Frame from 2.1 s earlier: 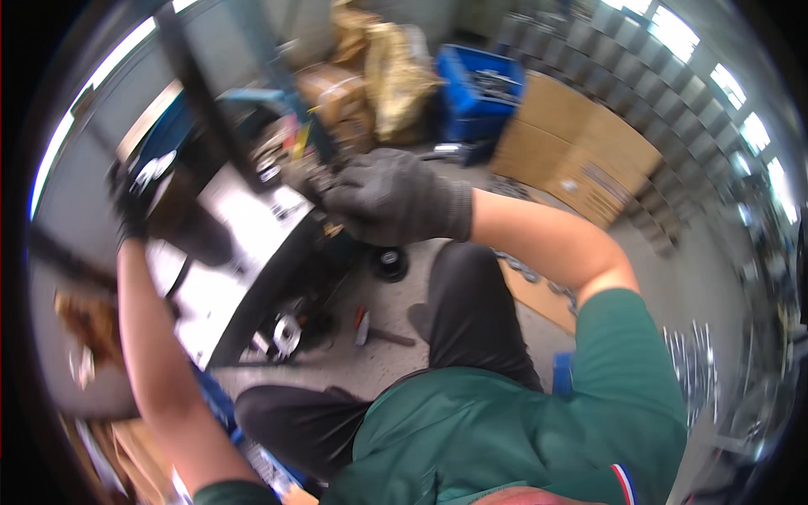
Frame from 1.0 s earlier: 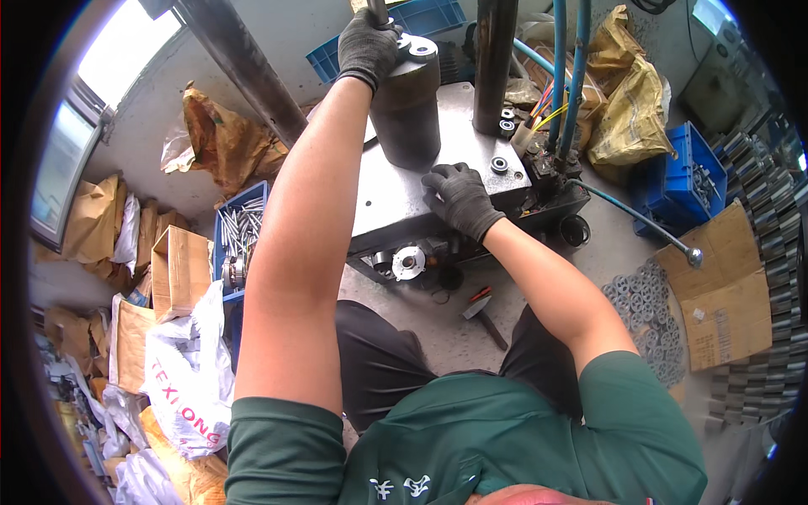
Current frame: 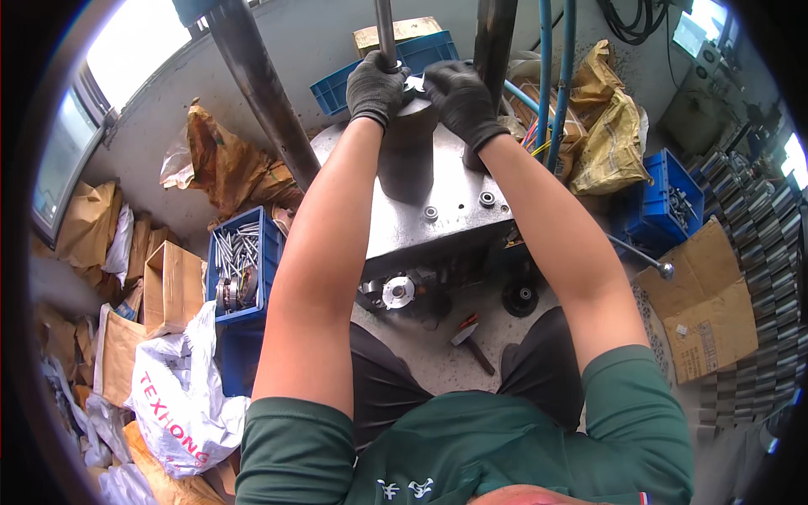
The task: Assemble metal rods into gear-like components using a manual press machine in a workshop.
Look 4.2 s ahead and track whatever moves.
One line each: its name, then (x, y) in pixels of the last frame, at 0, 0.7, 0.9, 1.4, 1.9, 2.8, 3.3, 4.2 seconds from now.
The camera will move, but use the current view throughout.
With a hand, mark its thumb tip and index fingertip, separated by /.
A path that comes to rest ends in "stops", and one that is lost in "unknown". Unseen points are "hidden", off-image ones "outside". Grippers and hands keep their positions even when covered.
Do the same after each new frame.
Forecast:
steel shaft with gear wheel: (393, 76) (385, 69) (384, 69) (389, 61) (405, 56) (408, 51) stops
steel sleeve tube: (385, 28) (297, 64) (297, 65) (310, 32) outside outside outside outside
blue press lever with ball knob: (625, 246) (625, 246) (625, 246) (625, 246) (607, 235) (603, 175) (608, 214) (591, 231)
left hand: (407, 69)/(391, 63) (379, 54)/(363, 54) (380, 56)/(366, 55) (383, 48)/(375, 48) (407, 39)/(398, 34) (424, 42)/(405, 35) (425, 35)/(416, 28) (417, 36)/(409, 28)
right hand: (426, 82)/(426, 72) (418, 93)/(427, 72) (415, 92)/(421, 81) (432, 103)/(431, 85) (635, 264)/(635, 252) (610, 114)/(616, 91) (643, 186)/(646, 171) (622, 267)/(615, 252)

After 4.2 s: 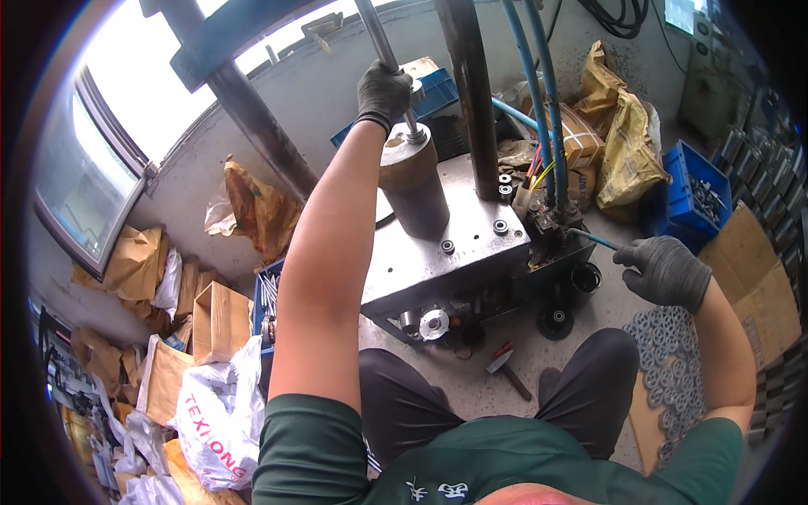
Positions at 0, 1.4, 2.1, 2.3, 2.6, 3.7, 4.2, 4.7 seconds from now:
steel shaft with gear wheel: (404, 97) (403, 95) (402, 95) (406, 95) (406, 98) (324, 100) hidden hidden
blue press lever with ball knob: (603, 242) (615, 266) (614, 263) (616, 265) (616, 264) (574, 170) (583, 158) hidden
left hand: (407, 82)/(399, 76) (404, 78)/(396, 72) (412, 78)/(397, 75) (409, 76)/(401, 75) (412, 75)/(403, 75) (337, 84)/(337, 79) unknown
right hand: (633, 275)/(624, 261) (644, 321)/(640, 314) (641, 312)/(637, 305) (642, 322)/(638, 315) (641, 319)/(638, 313) (592, 127)/(595, 125) (585, 112)/(587, 110) (600, 127)/(601, 123)

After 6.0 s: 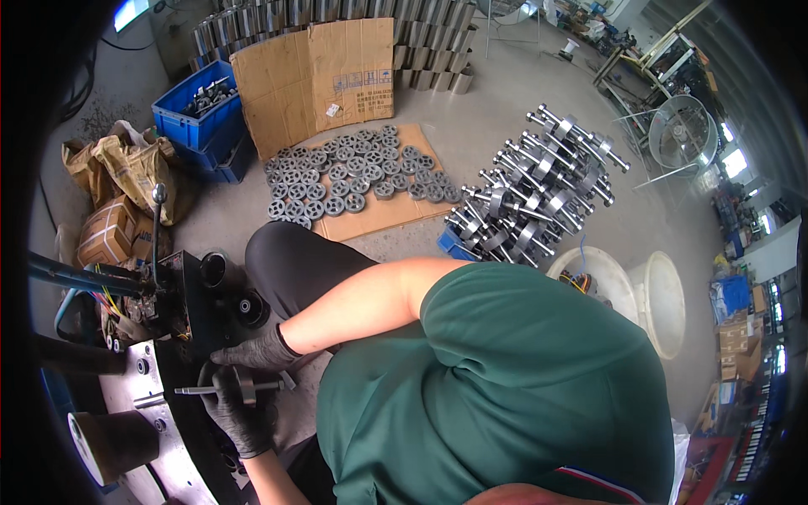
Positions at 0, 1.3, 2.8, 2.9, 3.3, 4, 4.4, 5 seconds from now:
steel shaft with gear wheel: (240, 386) (571, 133) hidden hidden hidden hidden hidden hidden
steel sleeve tube: (280, 372) hidden (153, 400) stops
left hand: (209, 376)/(212, 361) (251, 384)/(239, 360) (388, 408)/(386, 409) (418, 439)/(417, 441) (428, 448)/(430, 449) (431, 447)/(430, 446) (423, 463)/(425, 464) outside
right hand: (219, 360)/(217, 374) (565, 117)/(575, 112) (190, 209)/(192, 210) (220, 263)/(222, 263) (225, 239)/(228, 237) (224, 257)/(228, 257) (227, 281)/(229, 280) (165, 360)/(156, 358)

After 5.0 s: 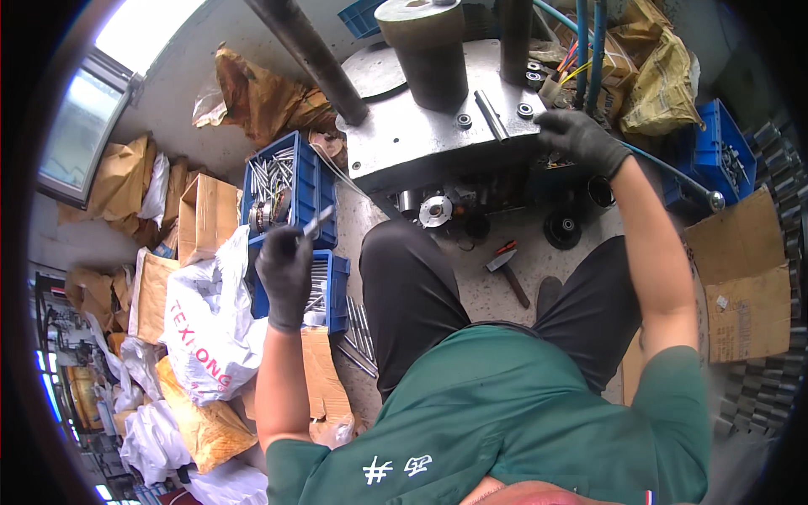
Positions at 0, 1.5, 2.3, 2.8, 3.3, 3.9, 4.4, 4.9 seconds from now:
small ball bearing: (525, 111) (542, 101) hidden hidden hidden hidden hidden hidden
steel rod: (309, 230) (513, 123) (575, 171) (657, 355) (682, 379) (677, 368) stops
left hand: (307, 236)/(299, 234) (495, 156)/(494, 150) (487, 143)/(489, 131) (408, 113)/(400, 112) (408, 117)/(399, 115) (400, 115)/(393, 113) stops
right hand: (543, 146)/(538, 131) (552, 98)/(547, 96) (577, 159)/(569, 161) (651, 349)/(643, 355) (674, 377)/(667, 378) (678, 376)/(676, 385) (675, 367)/(677, 372) (674, 377)/(677, 380)

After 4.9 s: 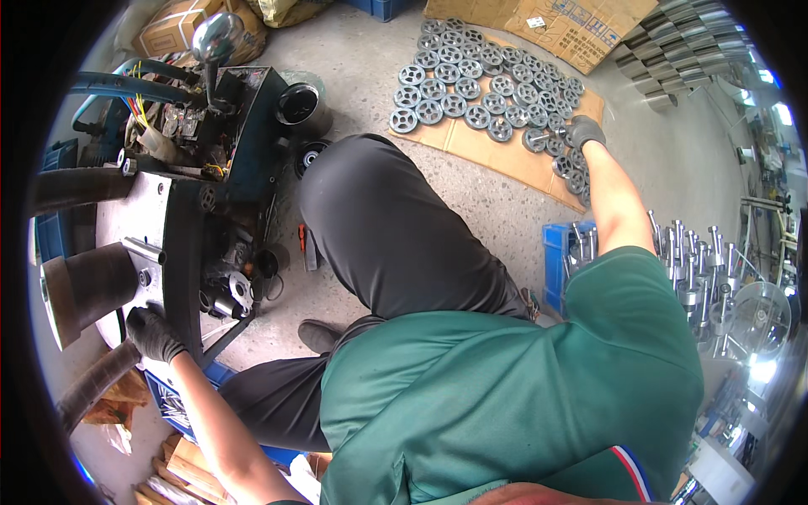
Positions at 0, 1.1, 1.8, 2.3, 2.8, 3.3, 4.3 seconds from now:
blue press lever with ball knob: (212, 69) (212, 69) (212, 69) (212, 69) (212, 69) (212, 69) (204, 98)
steel rod: (553, 134) (567, 138) (514, 162) (515, 160) (442, 135) (315, 110) (216, 235)
grey metal gear wheel: hidden (574, 140) (538, 154) (549, 159) (479, 135) (350, 110) (256, 236)
left hand: (138, 308)/(137, 310) (140, 303)/(138, 306) (139, 304)/(139, 307) (144, 305)/(141, 311) (147, 309)/(142, 305) (250, 236)/(234, 221) (219, 226)/(233, 217)
right hand: (568, 128)/(574, 125) (561, 157)/(569, 136) (491, 173)/(492, 176) (525, 158)/(527, 149) (490, 204)/(493, 198) (349, 108)/(345, 102) (253, 88)/(218, 62)

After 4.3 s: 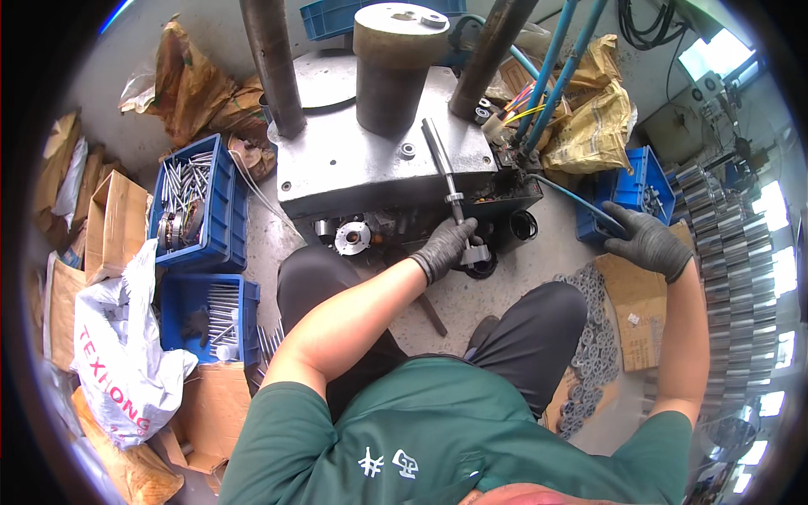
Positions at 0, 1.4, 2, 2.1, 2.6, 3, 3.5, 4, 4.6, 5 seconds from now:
steel sleeve tube: (437, 148) outside outside outside outside outside outside outside stops
blue press lever with ball knob: (583, 203) (585, 202) (582, 201) (584, 203) (574, 228) stops
small ball bearing: (454, 198) outside outside outside hidden hidden hidden hidden hidden hidden
steel rod: (458, 217) outside outside outside outside stops
grey metal gear wheel: (473, 254) (372, 7) (390, 7) (389, 9) (395, 7) stops
left hand: (474, 221)/(477, 228) outside outside outside outside outside outside outside stops
right hand: (611, 245)/(607, 211) (611, 235)/(608, 227) (609, 245)/(603, 231) (611, 246)/(605, 233) (588, 292)/(587, 284) (592, 286)/(591, 281) (595, 283)/(593, 276) (598, 279)/(596, 272) stops

